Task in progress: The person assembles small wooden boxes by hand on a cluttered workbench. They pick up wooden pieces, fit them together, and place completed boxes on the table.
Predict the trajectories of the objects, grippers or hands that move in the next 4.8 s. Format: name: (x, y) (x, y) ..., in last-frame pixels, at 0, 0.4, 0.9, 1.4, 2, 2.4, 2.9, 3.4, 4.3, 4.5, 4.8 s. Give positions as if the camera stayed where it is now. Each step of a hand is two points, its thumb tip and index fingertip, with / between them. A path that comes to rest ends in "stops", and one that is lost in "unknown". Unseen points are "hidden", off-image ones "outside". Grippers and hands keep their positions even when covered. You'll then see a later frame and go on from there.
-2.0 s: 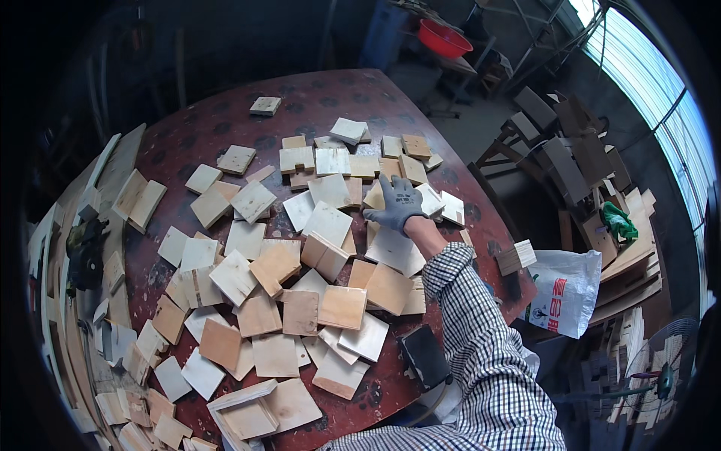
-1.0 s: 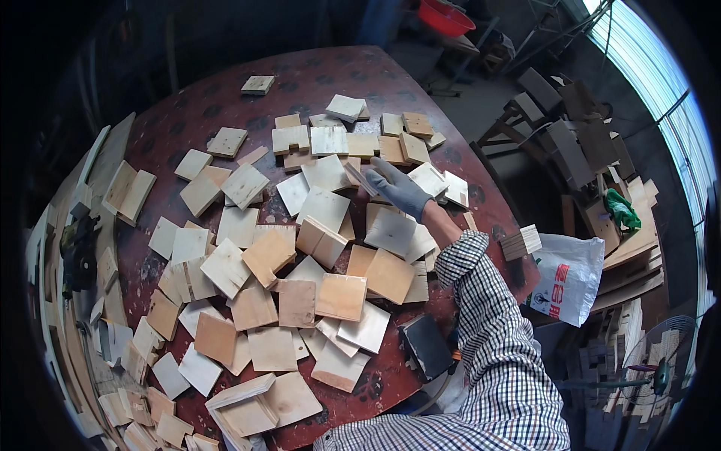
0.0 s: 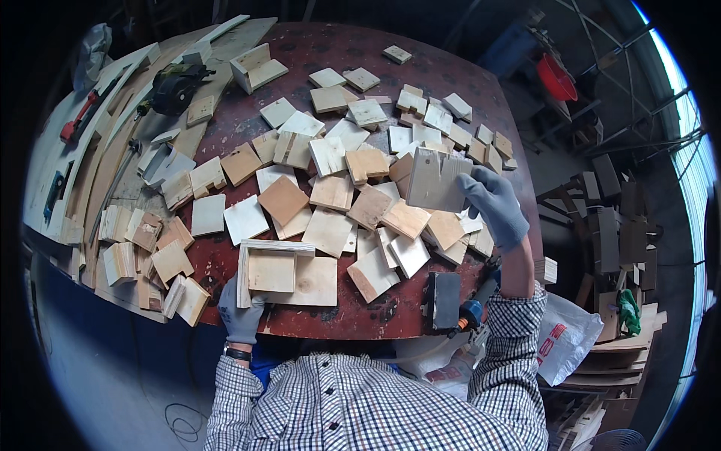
cracked wooden square: (439, 180) (302, 274) (297, 270) (474, 197) (462, 197) stops
brown wooden piece with holes: (502, 144) (502, 144) (502, 144) (502, 144) (502, 144) (502, 144) (501, 150) (473, 133) (455, 169) stops
whitish wooden block: (456, 105) (456, 105) (456, 105) (456, 105) (456, 105) (456, 105) (456, 105) (456, 105) (472, 132) (490, 154) (478, 179)
left hand: (270, 292)/(245, 271) (277, 285)/(253, 264) (278, 285)/(255, 260) (261, 286)/(239, 270) (246, 297)/(230, 275) (247, 301)/(227, 273) (251, 298)/(229, 272) (259, 291)/(234, 268) (264, 290)/(237, 271) stops
right hand: (459, 177)/(456, 187) (322, 264)/(326, 277) (316, 261)/(321, 273) (482, 198)/(481, 209) (481, 170)/(503, 167) (501, 173)/(502, 175) (492, 161)/(509, 158) (499, 145)/(490, 147) (471, 142)/(468, 123) (492, 159)/(491, 141) (476, 194)/(478, 167)

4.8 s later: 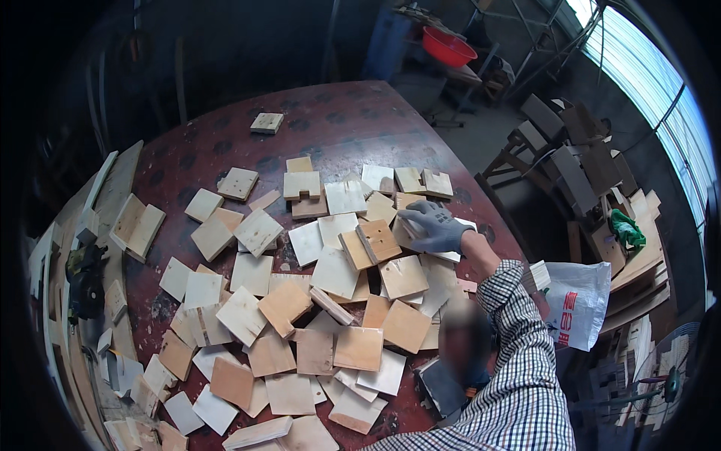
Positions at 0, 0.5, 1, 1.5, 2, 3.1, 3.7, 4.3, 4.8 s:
brown wooden piece with holes: (377, 240) (359, 249) (373, 229) stops
pale wooden square: hidden hidden hidden hidden hidden (318, 323) (318, 323) (319, 298) (342, 309)
right hand: (417, 244)/(404, 209) (371, 269)/(346, 224) (351, 278)/(319, 253) (311, 288)/(324, 268) (357, 254)/(358, 257) (351, 330)/(342, 292) (371, 287)/(376, 280) (332, 305)/(333, 284) (375, 297)/(360, 286)

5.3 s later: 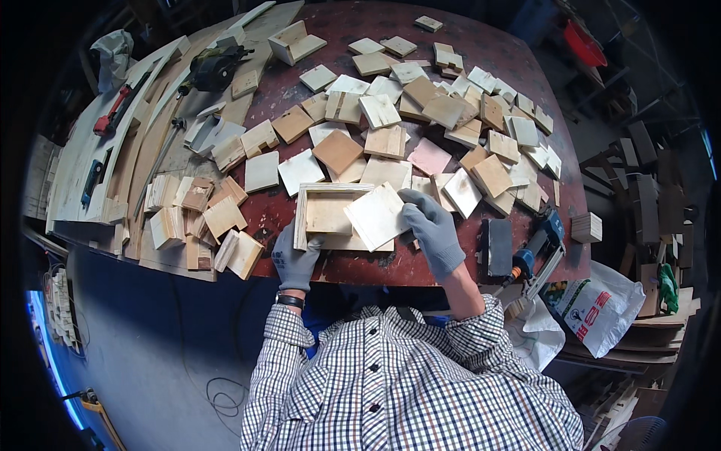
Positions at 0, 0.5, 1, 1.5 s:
partly assembled wooden box: (330, 215) (320, 214) (313, 210) (330, 216)
pale wooden square: (377, 216) (349, 216) (351, 221) (428, 145)
right hand: (408, 203)/(401, 193) (360, 239)/(379, 209) (372, 235)/(385, 205) (428, 224)/(429, 185)

